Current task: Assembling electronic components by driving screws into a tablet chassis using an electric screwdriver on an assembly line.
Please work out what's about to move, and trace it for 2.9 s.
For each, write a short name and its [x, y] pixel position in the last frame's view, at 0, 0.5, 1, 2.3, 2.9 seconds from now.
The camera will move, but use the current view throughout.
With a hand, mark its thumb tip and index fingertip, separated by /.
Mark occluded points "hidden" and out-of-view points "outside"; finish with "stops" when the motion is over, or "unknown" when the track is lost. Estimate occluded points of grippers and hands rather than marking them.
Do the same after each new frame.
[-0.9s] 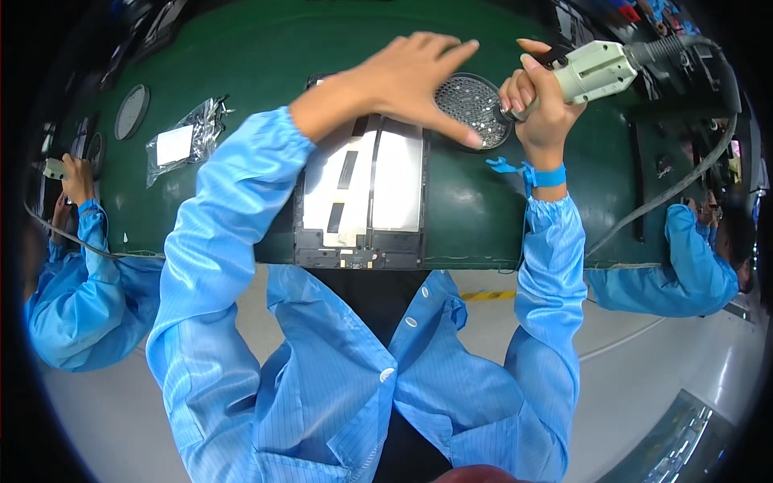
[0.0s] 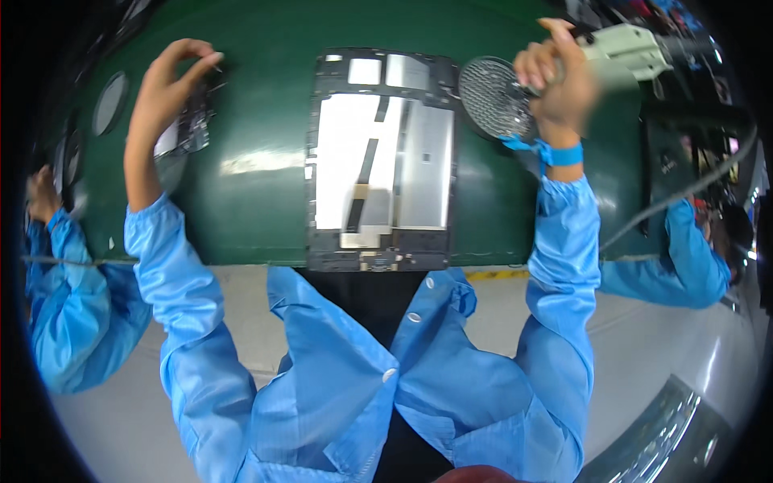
pale green electric screwdriver: [610, 58] [612, 66] [608, 63] [611, 63] outside
small black bracket: hidden [261, 21] [300, 32] [350, 55] [350, 73]
left hand: [221, 55]/[215, 49] [257, 35]/[256, 22] [282, 46]/[289, 33] [343, 55]/[346, 50] [346, 75]/[358, 73]
right hand: [566, 36]/[543, 25] [564, 41]/[547, 38] [562, 39]/[544, 35] [568, 35]/[549, 16] outside

